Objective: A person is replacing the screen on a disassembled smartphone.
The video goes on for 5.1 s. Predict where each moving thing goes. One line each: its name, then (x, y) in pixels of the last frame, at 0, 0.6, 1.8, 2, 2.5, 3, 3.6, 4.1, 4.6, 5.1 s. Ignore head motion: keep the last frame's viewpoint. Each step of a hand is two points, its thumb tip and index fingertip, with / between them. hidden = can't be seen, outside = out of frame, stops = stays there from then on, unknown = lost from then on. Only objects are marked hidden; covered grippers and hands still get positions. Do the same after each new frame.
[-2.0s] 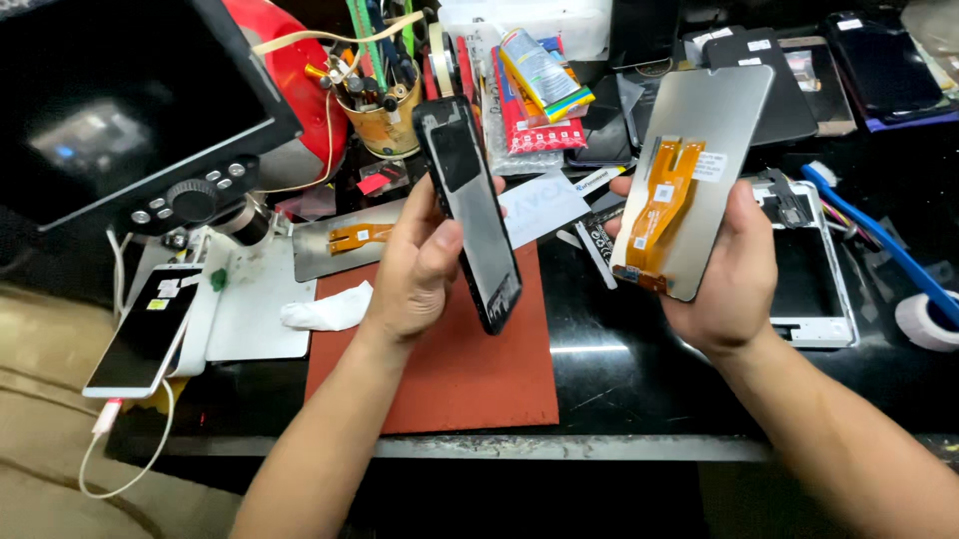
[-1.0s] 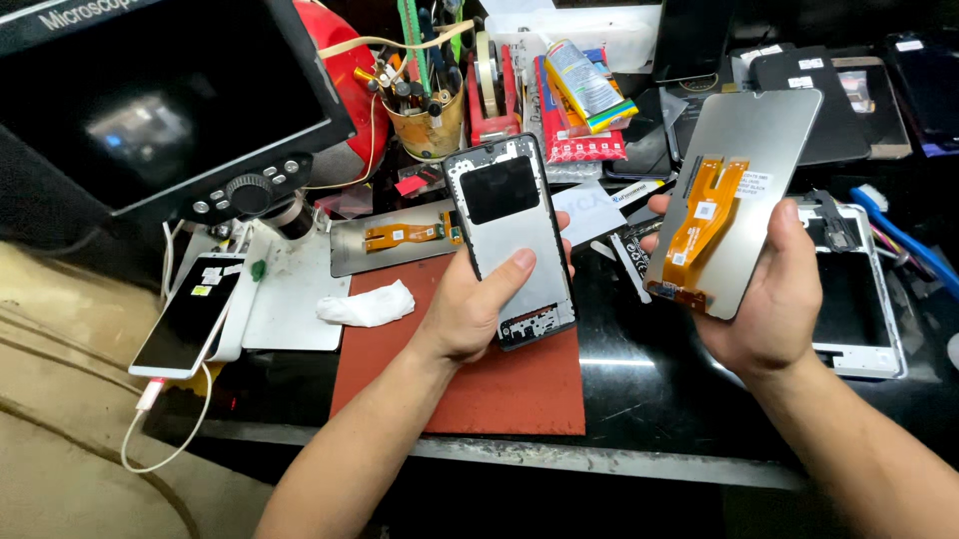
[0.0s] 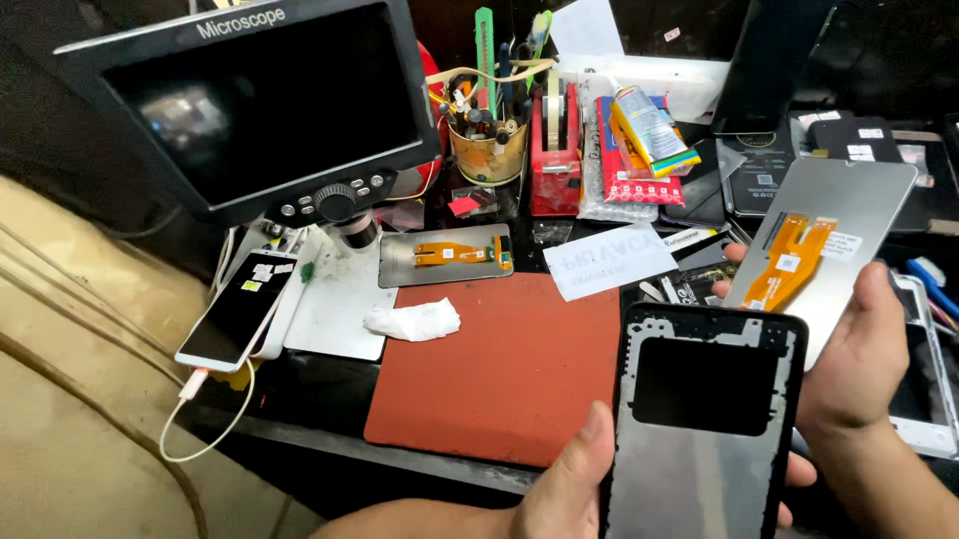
disassembled black smartphone body: (701, 446) (622, 353) (669, 455) (559, 264) (554, 257) (550, 256) (594, 278) (612, 289) (611, 289) (619, 299)
replacement screen with orange flex cable: (812, 258) (815, 261) (813, 261) (806, 263) (758, 271) (746, 272) (882, 259) outside (926, 253) (782, 263)
left hand: (578, 371)/(765, 404) (548, 304)/(696, 318) (534, 372)/(730, 356) (496, 250)/(601, 221) (523, 256)/(551, 209) (526, 266)/(527, 207) (590, 308)/(575, 230) (610, 321)/(593, 246) (610, 321)/(597, 247) (616, 323)/(588, 228)
right hand: (876, 262)/(784, 219) (879, 263)/(787, 216) (860, 267)/(752, 239) (865, 263)/(781, 216) (755, 341)/(777, 242) (751, 355)/(800, 239) (879, 348)/(903, 220) outside (896, 328)/(907, 239) (765, 356)/(812, 247)

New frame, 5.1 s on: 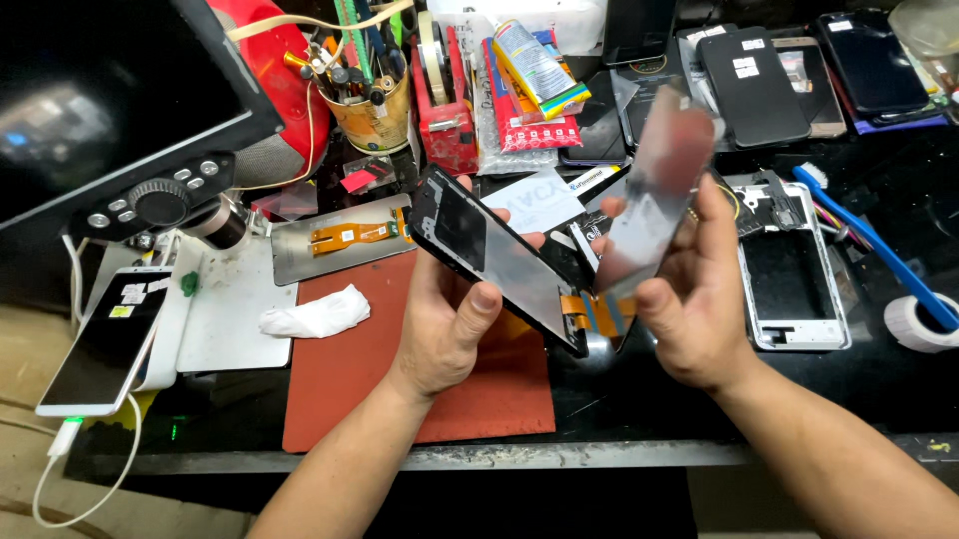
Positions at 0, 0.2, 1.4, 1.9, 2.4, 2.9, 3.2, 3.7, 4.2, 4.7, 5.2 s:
disassembled black smartphone body: (499, 260) (498, 258) (506, 271) (502, 268) (503, 274) (490, 271) (525, 252) (587, 254) (550, 278) stops
replacement screen with orange flex cable: (655, 195) (633, 210) (537, 269) (534, 266) (624, 206) (798, 154) (873, 132) (771, 149) (667, 225) (619, 238) (611, 213)
left hand: (489, 290)/(462, 188) (487, 293)/(467, 192) (540, 329)/(512, 216) (538, 325)/(508, 215) (511, 298)/(491, 208) (486, 260)/(489, 201) (567, 249)/(540, 186) (604, 293)/(565, 219) (645, 163)/(675, 118) (624, 141)/(623, 163) (620, 168)/(611, 119)
right hand: (646, 297)/(685, 172) (626, 307)/(661, 178) (551, 371)/(573, 227) (552, 366)/(571, 229) (631, 288)/(630, 194) (808, 209)/(772, 134) (948, 169)/(813, 104) (860, 165)/(725, 129) (697, 239)/(609, 236) (657, 260)/(590, 279) (662, 255)/(597, 271)

